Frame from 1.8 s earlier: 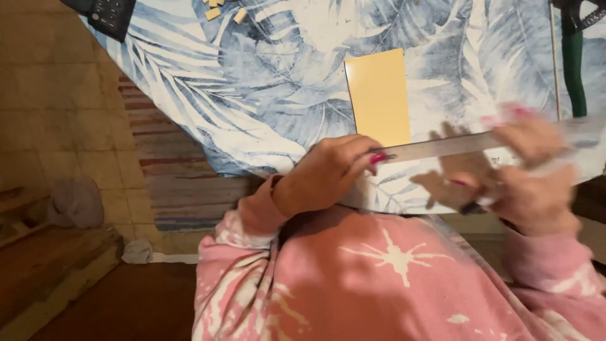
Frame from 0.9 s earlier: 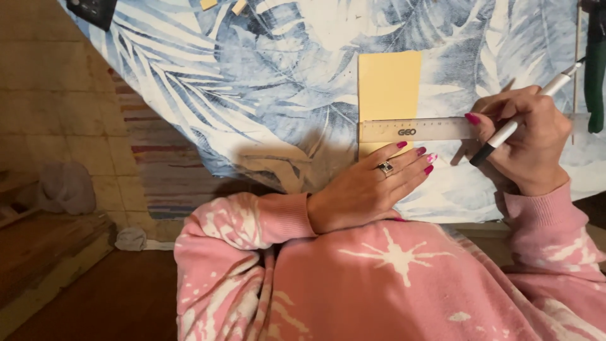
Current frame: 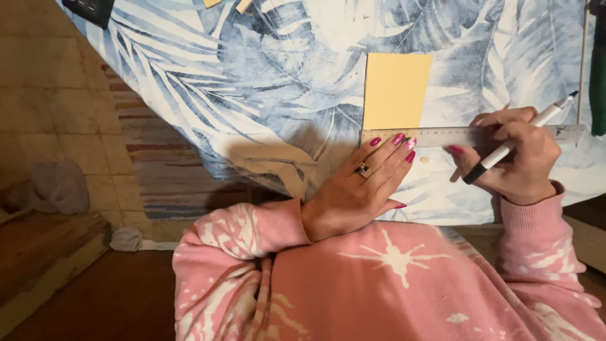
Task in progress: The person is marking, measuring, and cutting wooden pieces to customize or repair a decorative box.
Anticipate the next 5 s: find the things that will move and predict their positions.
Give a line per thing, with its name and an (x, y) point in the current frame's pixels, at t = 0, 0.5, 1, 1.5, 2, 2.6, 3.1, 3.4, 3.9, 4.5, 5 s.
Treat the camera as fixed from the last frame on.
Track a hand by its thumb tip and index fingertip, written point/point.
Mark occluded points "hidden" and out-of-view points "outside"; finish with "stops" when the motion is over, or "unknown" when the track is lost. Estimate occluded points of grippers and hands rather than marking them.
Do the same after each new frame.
clear plastic ruler: (464, 136) (464, 137) (463, 135) (468, 134) (486, 132) (486, 132) (486, 130) (487, 130) (487, 129) (487, 130) (471, 135)
white marker with black cap: (521, 138) (523, 136) (557, 131) (462, 94) (439, 107) (437, 112) (436, 112) (435, 112) (437, 109) (436, 113) (494, 118)
right hand: (453, 145)/(502, 131) (449, 151)/(504, 135) (507, 154)/(533, 123) (418, 112)/(411, 105) (402, 118)/(400, 116) (401, 119)/(397, 117) (400, 120)/(396, 118) (399, 121)/(394, 117) (399, 118)/(395, 115) (398, 122)/(395, 120) (448, 130)/(444, 94)

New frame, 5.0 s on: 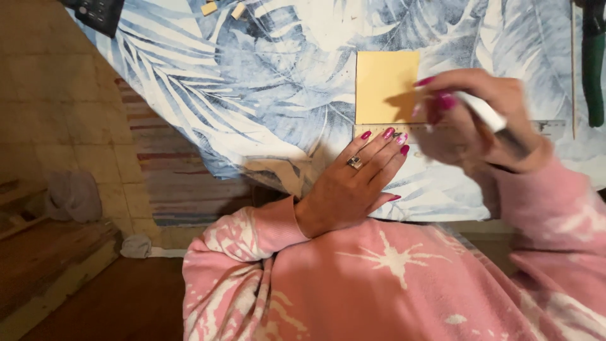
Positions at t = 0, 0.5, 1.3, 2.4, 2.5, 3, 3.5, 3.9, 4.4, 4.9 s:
yellow rectangular tile: (384, 102) (384, 102) (389, 139) (396, 133) stops
clear plastic ruler: (464, 132) (460, 138) (605, 107) (428, 133) (428, 134) (428, 133) (428, 134) (424, 132) stops
white marker with black cap: (483, 114) (534, 139) outside (509, 150) (509, 151) (507, 151) (508, 153) (504, 151) (500, 149) (501, 146)
left hand: (395, 197)/(405, 149) (419, 181)/(378, 124) (339, 159)/(407, 110) (396, 202)/(406, 144) (394, 202)/(405, 145) (387, 201)/(402, 146) (391, 200)/(403, 146) (390, 195)/(408, 147) (389, 193)/(408, 142) (390, 192)/(409, 141)
right hand: (439, 128)/(433, 92) (493, 155)/(517, 130) (576, 167)/outside (461, 151)/(501, 145) (461, 151)/(502, 144) (461, 150)/(500, 144) (463, 150)/(501, 146) (460, 150)/(496, 143) (458, 149)/(491, 143) (459, 146)/(493, 139)

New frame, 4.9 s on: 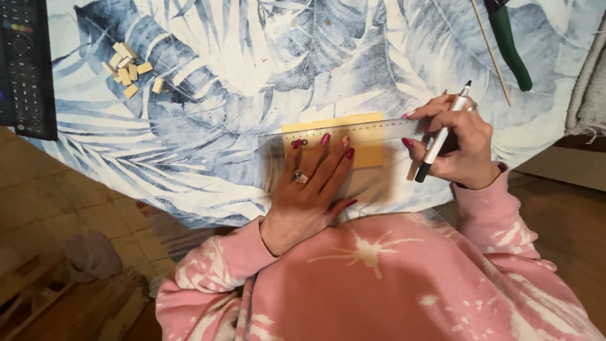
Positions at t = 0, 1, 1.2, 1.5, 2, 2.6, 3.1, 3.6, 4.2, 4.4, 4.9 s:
clear plastic ruler: (365, 133) (367, 135) (366, 136) (367, 135) (367, 134) (367, 133) (368, 134) (357, 139) stops
white marker with black cap: (443, 132) (447, 134) (446, 134) (449, 133) (500, 125) (433, 80) (398, 94) (332, 113) (323, 115) stops
right hand: (405, 140)/(433, 127) (408, 143)/(435, 133) (408, 142)/(433, 130) (409, 140)/(436, 130) (463, 141)/(466, 107) (405, 75)/(390, 61) (367, 98)/(363, 90) (316, 128)/(302, 124) (305, 132)/(292, 124) stops

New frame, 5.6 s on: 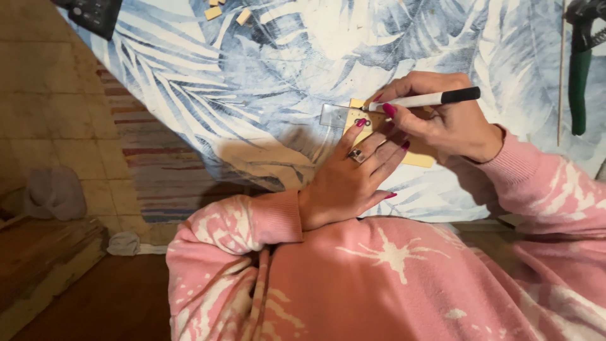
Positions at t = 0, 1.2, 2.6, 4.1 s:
clear plastic ruler: (417, 134) (426, 129) (509, 62) (472, 6)
white marker with black cap: (420, 100) (504, 115) (556, 87) (547, 21)
left hand: (388, 196)/(403, 148) (392, 193)/(406, 145) (364, 198)/(382, 192) (342, 160)/(355, 139)
right hand: (397, 109)/(383, 99) (473, 123)/(460, 115) (527, 89)/(554, 72) outside

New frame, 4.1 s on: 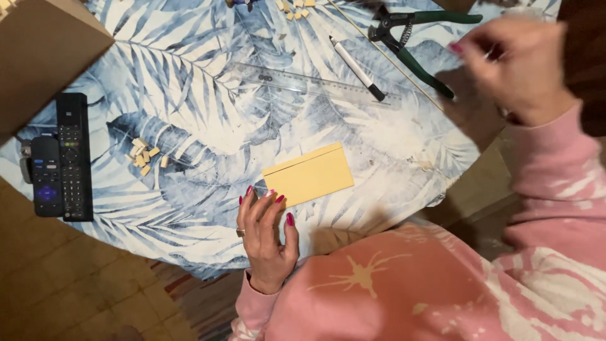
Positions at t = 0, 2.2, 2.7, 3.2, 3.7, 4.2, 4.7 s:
purple-handled glass cutter: hidden hidden hidden hidden (335, 192) (344, 190) (347, 188)
left hand: (285, 219)/(279, 201) (282, 217)/(275, 199) (278, 214)/(272, 196) (269, 224)/(262, 206) (283, 198)/(277, 168) (296, 210)/(291, 172) (324, 215)/(307, 184)

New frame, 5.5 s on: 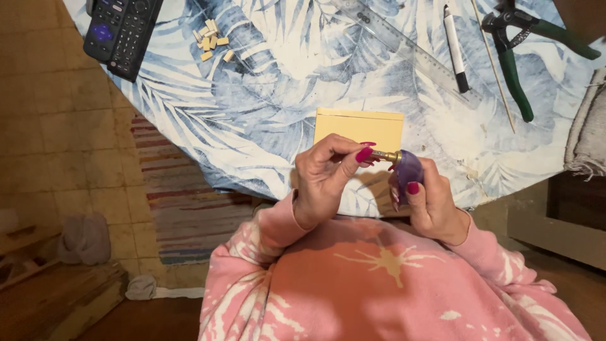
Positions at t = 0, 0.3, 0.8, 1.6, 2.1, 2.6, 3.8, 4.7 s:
purple-handled glass cutter: (407, 170) (407, 170) (401, 173) (404, 170) (402, 169) (401, 166) (458, 157) (445, 155)
left hand: (359, 155)/(364, 149) (363, 160)/(372, 154) (365, 156)/(371, 154) (364, 157)/(365, 151) (362, 153)/(362, 150) (363, 151)/(361, 148) (341, 171)/(310, 124) (338, 171)/(322, 126)
right hand: (410, 184)/(399, 163) (424, 172)/(393, 174) (417, 170)/(388, 184) (410, 184)/(395, 167) (410, 183)/(392, 169) (409, 182)/(391, 170) (457, 166)/(456, 141) (442, 164)/(438, 142)

